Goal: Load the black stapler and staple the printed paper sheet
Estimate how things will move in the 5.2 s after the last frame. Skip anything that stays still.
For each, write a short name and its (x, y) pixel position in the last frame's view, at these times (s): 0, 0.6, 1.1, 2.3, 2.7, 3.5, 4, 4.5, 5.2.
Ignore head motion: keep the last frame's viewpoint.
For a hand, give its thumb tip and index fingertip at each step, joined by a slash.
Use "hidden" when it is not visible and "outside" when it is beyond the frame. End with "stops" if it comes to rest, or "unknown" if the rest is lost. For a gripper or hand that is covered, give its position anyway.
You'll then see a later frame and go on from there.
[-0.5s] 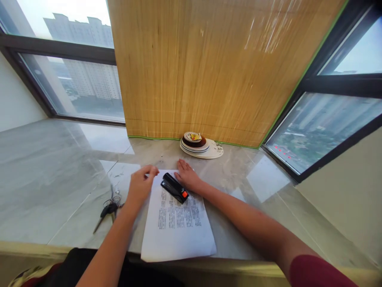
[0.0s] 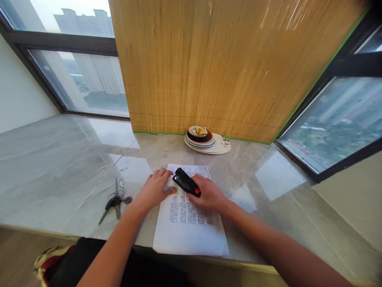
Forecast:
left hand: (174, 189)/(173, 177) (173, 188)/(172, 176) (161, 169)/(168, 169) (172, 171)/(176, 166) (192, 186)/(189, 181) (165, 159)/(169, 158) (158, 162)/(160, 163) (172, 168)/(169, 172) (175, 179)/(179, 176)
right hand: (188, 195)/(190, 187) (197, 180)/(198, 176) (192, 182)/(186, 177) (189, 182)/(190, 169) (192, 192)/(183, 191) (217, 160)/(215, 159) (203, 168)/(201, 170) (192, 176)/(193, 168) (190, 183)/(188, 177)

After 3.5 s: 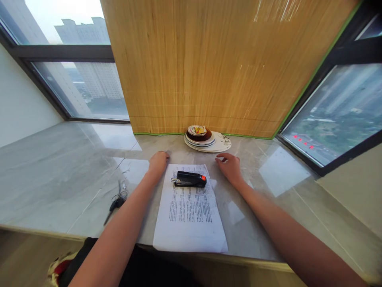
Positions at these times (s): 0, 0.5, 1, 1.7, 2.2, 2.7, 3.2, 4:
black stapler: (190, 179) (190, 179) (191, 179) (190, 179) (190, 180) (194, 185) (215, 174) (230, 199)
left hand: (166, 160)/(170, 159) (159, 164)/(161, 164) (172, 168)/(169, 172) (176, 179)/(179, 176) (176, 180)/(178, 177) (181, 186)/(181, 179) (195, 193)/(193, 193) (205, 215)/(208, 206)
right hand: (217, 159)/(216, 158) (203, 168)/(201, 169) (192, 176)/(192, 168) (190, 183)/(188, 176) (191, 183)/(188, 177) (194, 188)/(191, 182) (214, 177)/(212, 170) (233, 202)/(221, 192)

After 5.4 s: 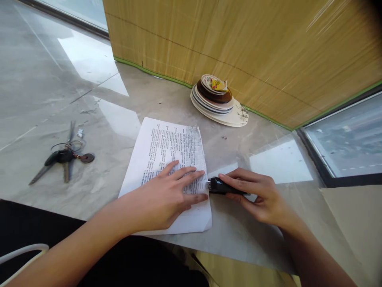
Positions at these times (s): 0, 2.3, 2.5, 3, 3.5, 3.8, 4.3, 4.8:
black stapler: (227, 187) (255, 182) (227, 146) (213, 158) (141, 135) stops
printed white paper sheet: (170, 174) (167, 175) (164, 185) (208, 223) (191, 206) (150, 194) (200, 182) (149, 202)
left hand: (187, 203)/(208, 198) (188, 208)/(205, 194) (192, 199)/(201, 189) (169, 166)/(174, 174) (152, 152)/(156, 163) (144, 146)/(149, 157) (147, 155)/(151, 166) (150, 156)/(154, 167)
right hand: (231, 192)/(218, 177) (251, 181)/(243, 163) (222, 149)/(223, 131) (210, 161)/(210, 146) (195, 139)/(190, 131) (171, 133)/(172, 121) (214, 136)/(209, 126) (157, 130)/(151, 123)

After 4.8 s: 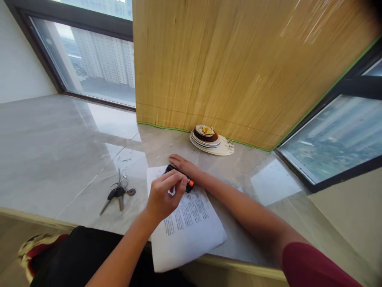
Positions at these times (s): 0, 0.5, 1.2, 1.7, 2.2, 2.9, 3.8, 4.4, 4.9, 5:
black stapler: (184, 179) (184, 179) (184, 179) (184, 179) (207, 180) (201, 177) (196, 184) (204, 178) stops
printed white paper sheet: (182, 214) (174, 213) (174, 213) (208, 216) (208, 214) (206, 216) stops
left hand: (185, 180)/(187, 186) (186, 179)/(187, 185) (186, 180)/(187, 186) (176, 177)/(179, 179) (183, 195)/(185, 175) (183, 195)/(181, 171) (177, 183)/(183, 174) (203, 186)/(198, 178) (206, 187)/(205, 176) (188, 171)/(189, 167)
right hand: (173, 166)/(168, 161) (164, 169)/(159, 166) (165, 170)/(161, 170) (208, 174)/(206, 175) (210, 185)/(207, 177) (215, 181)/(215, 187) (208, 192)/(200, 188) (203, 198)/(202, 189) (217, 187)/(215, 189) (225, 169)/(224, 169)

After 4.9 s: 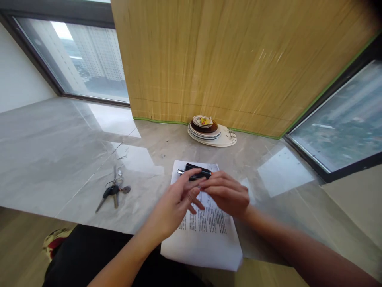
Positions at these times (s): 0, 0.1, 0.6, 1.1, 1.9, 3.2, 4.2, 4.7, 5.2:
black stapler: (197, 171) (197, 171) (197, 171) (196, 173) (197, 179) (201, 181) (242, 189) (235, 194) (228, 195)
printed white paper sheet: (200, 213) (200, 213) (200, 213) (200, 213) (200, 213) (200, 213) (192, 203) (188, 199) (187, 199)
left hand: (196, 183)/(197, 171) (177, 167)/(180, 162) (162, 160)/(165, 163) (180, 168)/(180, 165) (178, 175)/(182, 172) (179, 182)/(183, 177) unknown
right hand: (209, 182)/(206, 185) (220, 162)/(219, 163) (228, 154)/(228, 153) (197, 177)/(197, 169) (198, 184)/(197, 177) (201, 187)/(200, 179) (246, 194)/(237, 185) (235, 202)/(223, 186) (233, 199)/(218, 191)

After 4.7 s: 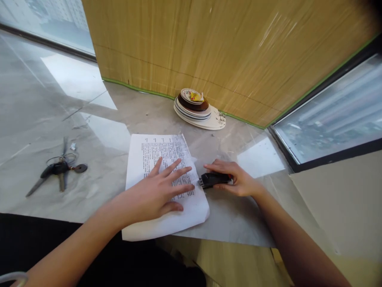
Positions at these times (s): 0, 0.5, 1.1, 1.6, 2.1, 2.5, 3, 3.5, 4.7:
black stapler: (215, 180) (209, 181) (209, 181) (206, 183) (183, 163) (164, 146) (211, 154) (203, 155) (180, 155)
printed white paper sheet: (164, 183) (162, 182) (163, 181) (162, 180) (160, 183) (157, 198) (213, 185) (203, 184) (179, 191)
left hand: (182, 205)/(196, 187) (183, 215)/(201, 197) (182, 215)/(201, 196) (183, 214)/(200, 195) (180, 196)/(192, 188) (142, 155)/(152, 164) (116, 144)/(131, 154) (94, 136)/(116, 150) (156, 171)/(156, 158)
right hand: (215, 188)/(204, 171) (213, 185)/(197, 176) (214, 185)/(196, 176) (213, 187)/(192, 180) unknown

